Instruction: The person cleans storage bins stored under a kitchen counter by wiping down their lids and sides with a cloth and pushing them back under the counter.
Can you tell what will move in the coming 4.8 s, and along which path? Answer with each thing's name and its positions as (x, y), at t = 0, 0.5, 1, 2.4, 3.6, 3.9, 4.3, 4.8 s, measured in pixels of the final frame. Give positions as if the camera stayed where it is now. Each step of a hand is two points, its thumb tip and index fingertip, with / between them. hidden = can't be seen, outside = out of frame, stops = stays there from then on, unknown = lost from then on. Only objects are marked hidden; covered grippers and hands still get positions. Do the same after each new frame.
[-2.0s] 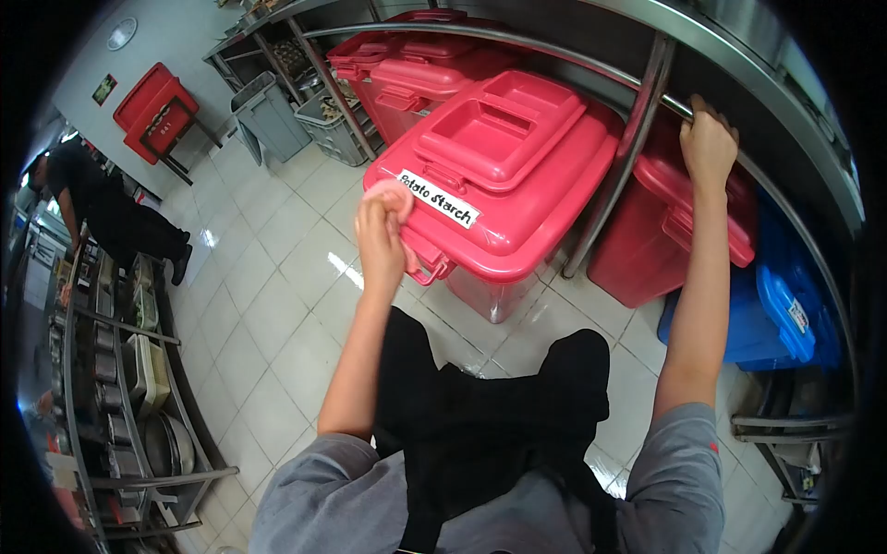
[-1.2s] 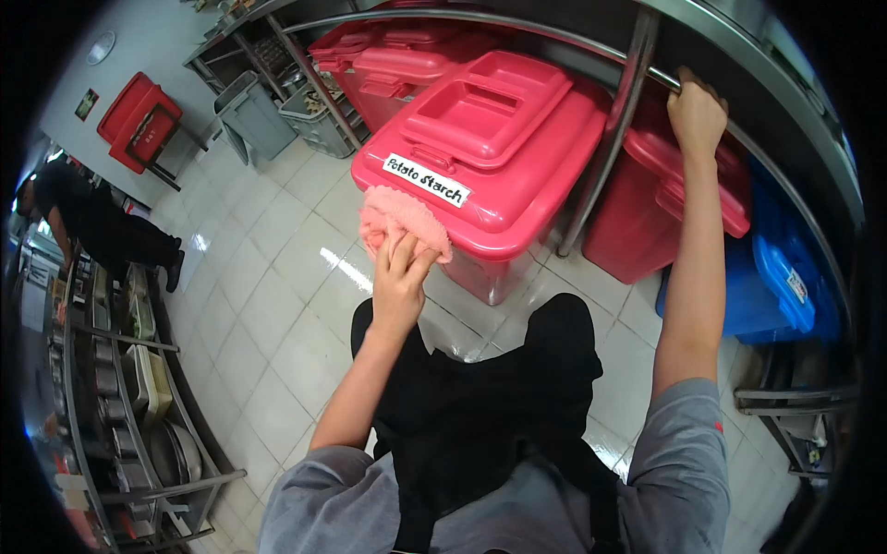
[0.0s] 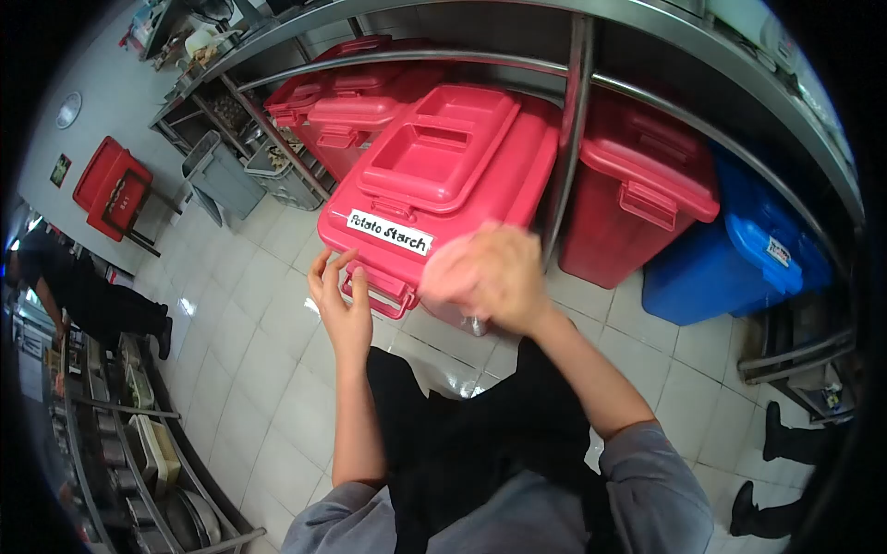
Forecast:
pink cleaning cloth: (453, 274) (465, 234) (466, 312) (400, 215) (358, 181) (413, 175) (390, 127) (411, 148)
red lidded bin labelled Potato Starch: (438, 194) (438, 192) (438, 200) (453, 220) stops
left hand: (361, 267)/(351, 252) (341, 253)/(329, 248) (345, 266)/(357, 259) (384, 329)/(393, 309) (386, 325)/(394, 311) (352, 257)/(352, 252) (388, 198)/(377, 179) (387, 205)/(376, 183)
right hand: (471, 280)/(469, 259) (483, 220)/(477, 207) (446, 248)/(431, 233) (335, 255)/(329, 244) (384, 200)/(374, 192) (427, 195)/(409, 187) (414, 144)/(399, 142) (423, 173)/(419, 154)

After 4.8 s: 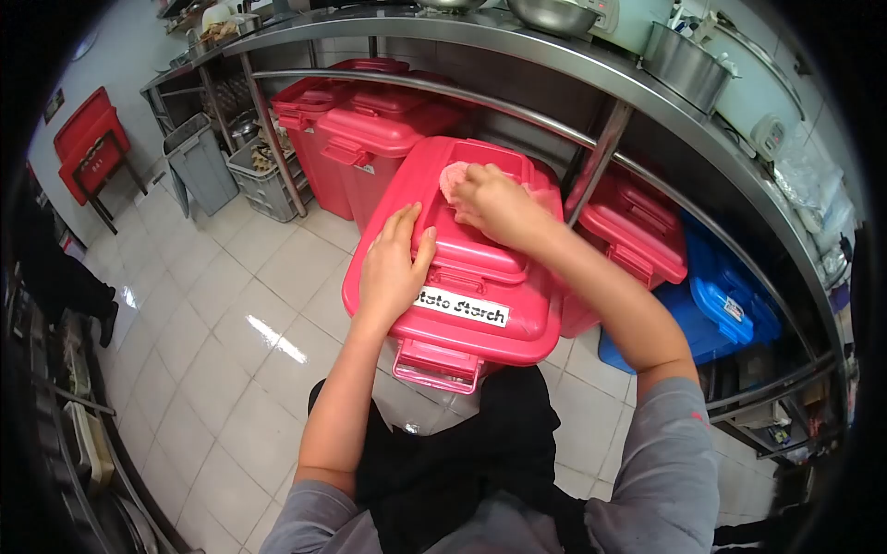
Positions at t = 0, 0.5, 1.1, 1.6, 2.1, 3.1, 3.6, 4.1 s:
pink cleaning cloth: (455, 183) (474, 190) (502, 204) (529, 219) (527, 258) (499, 153) (493, 152) (546, 233)
left hand: (429, 232)/(416, 208) (459, 263)/(415, 203) (462, 270)/(415, 201) (458, 272)/(441, 228) (459, 262)/(434, 235) (439, 251)/(426, 232) (437, 248)/(427, 231) (434, 242)/(425, 230)
right hand: (463, 209)/(459, 190) (479, 218)/(484, 218) (446, 210)/(452, 208) (523, 192)/(516, 192) (528, 234)/(518, 219) (417, 164)/(421, 164) (453, 144)/(467, 151) (545, 180)/(543, 179)

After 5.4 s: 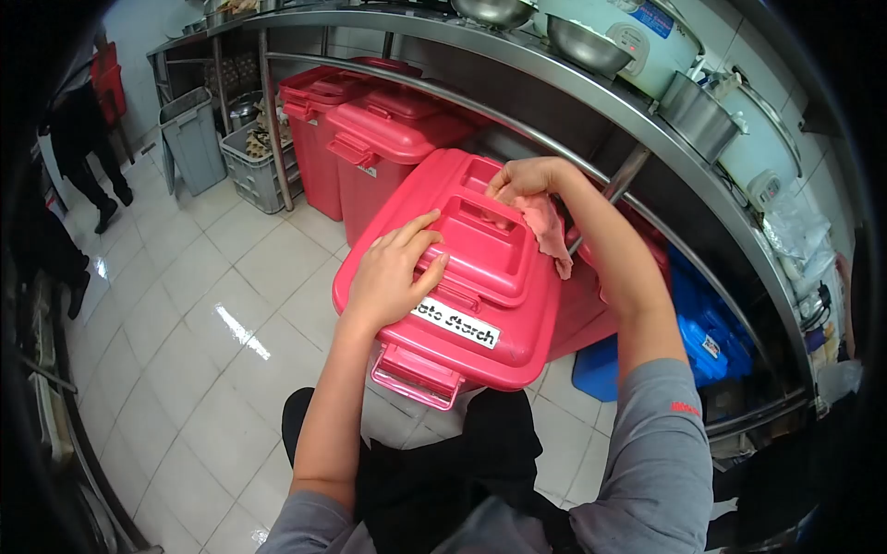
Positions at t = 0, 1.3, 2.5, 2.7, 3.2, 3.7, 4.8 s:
pink cleaning cloth: (543, 226) (510, 252) (553, 260) (550, 220) (549, 284) (566, 260) (554, 260)
left hand: (441, 259)/(434, 244) (439, 253)/(436, 239) (449, 249)/(446, 243) (450, 249)/(447, 243) (448, 247)/(445, 239) (449, 246)/(446, 239) (441, 236)/(435, 242)
right hand: (495, 213)/(488, 215) (467, 206)/(466, 199) (547, 281)/(547, 273) (553, 230)/(548, 235) (536, 315)/(540, 301) (550, 274)/(559, 253) (546, 279)/(552, 265)

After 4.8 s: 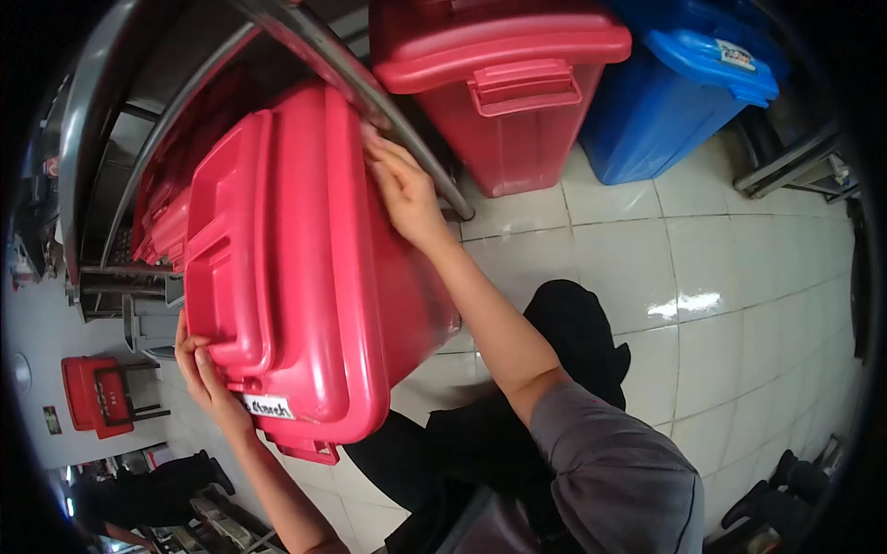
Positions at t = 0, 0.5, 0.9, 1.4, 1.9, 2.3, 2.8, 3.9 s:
pink cleaning cloth: (371, 137) (455, 308) (433, 327) (456, 291) (411, 199) (456, 294) (442, 260) (408, 225)
red lidded bin labelled Potato Starch: (308, 270) (308, 270) (307, 262) (314, 293) (314, 326) (309, 306) (316, 302) (278, 281)
left hand: (195, 346)/(208, 341) (192, 349)/(208, 342) (196, 309)/(202, 302) (220, 371)/(242, 355) (254, 460)/(214, 454) (375, 437)/(297, 369) (364, 412)/(301, 365) (365, 359)/(287, 287)
right hand: (387, 167)/(377, 143) (452, 286)/(447, 276) (402, 380)/(409, 331) (472, 332)/(468, 301) (426, 208)/(418, 184) (447, 296)/(445, 282) (439, 260)/(436, 249) (400, 207)/(388, 198)

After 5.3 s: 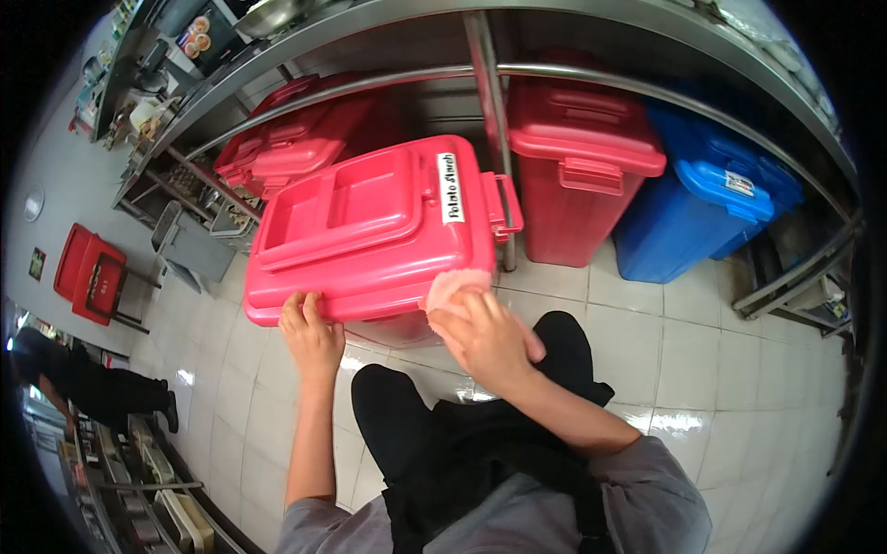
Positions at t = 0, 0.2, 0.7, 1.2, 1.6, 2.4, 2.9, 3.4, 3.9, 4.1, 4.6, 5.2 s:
pink cleaning cloth: (460, 294) (450, 294) (463, 273) (470, 195) (352, 172) (304, 235) (315, 224) (265, 232) (270, 274) (262, 239) (266, 234) (251, 314)
red lidded bin labelled Potato Starch: (377, 238) (368, 240) (352, 248) (341, 255) (337, 259) (336, 257) (323, 271) stops
left hand: (329, 319)/(313, 291) (310, 316)/(301, 297) (321, 315)/(318, 300) (380, 298)/(378, 272) (389, 294)/(387, 268) (393, 295)/(385, 268) (389, 287)/(384, 269) (390, 285)/(384, 268) (394, 292)/(389, 268) (389, 293)/(385, 270) (397, 291)/(386, 261) (405, 284)/(397, 265)
right hand: (449, 326)/(441, 308) (438, 321)/(426, 310) (458, 302)/(443, 291) (476, 199)/(470, 189) (326, 180)/(342, 187) (288, 227)/(294, 228) (313, 221)/(321, 222) (243, 238)/(256, 249) (270, 278)/(275, 270) (253, 262)/(254, 252) (237, 277)/(240, 267) (263, 342)/(264, 347)

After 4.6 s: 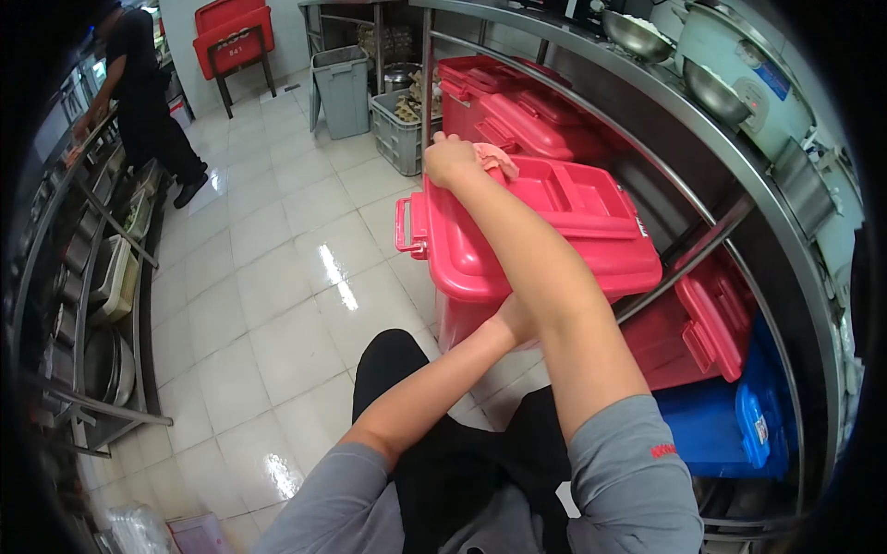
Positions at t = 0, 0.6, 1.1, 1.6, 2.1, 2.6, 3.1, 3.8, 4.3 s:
pink cleaning cloth: (489, 159) (420, 199) (452, 183) (445, 221) (615, 267) (653, 262) (650, 262) (641, 277) (507, 361)
red lidded bin labelled Potato Starch: (529, 238) (524, 236) (519, 234) (531, 240) (552, 250) (538, 250) (539, 260) (530, 259) (527, 256)
left hand: (572, 307)/(584, 281) (573, 306)/(579, 289) (570, 299)/(576, 284) (564, 316)/(572, 292) (528, 152)/(536, 135) (502, 172)/(503, 163) (501, 179)/(492, 169) (500, 172)/(497, 167) (495, 166)/(493, 162)
right hand: (431, 160)/(438, 156) (406, 229)/(398, 233) (416, 220)/(416, 217) (426, 251)/(429, 241) (589, 267)/(594, 258) (638, 259)/(664, 260) (640, 264)/(644, 263) (627, 278)/(637, 273) (516, 356)/(515, 354)

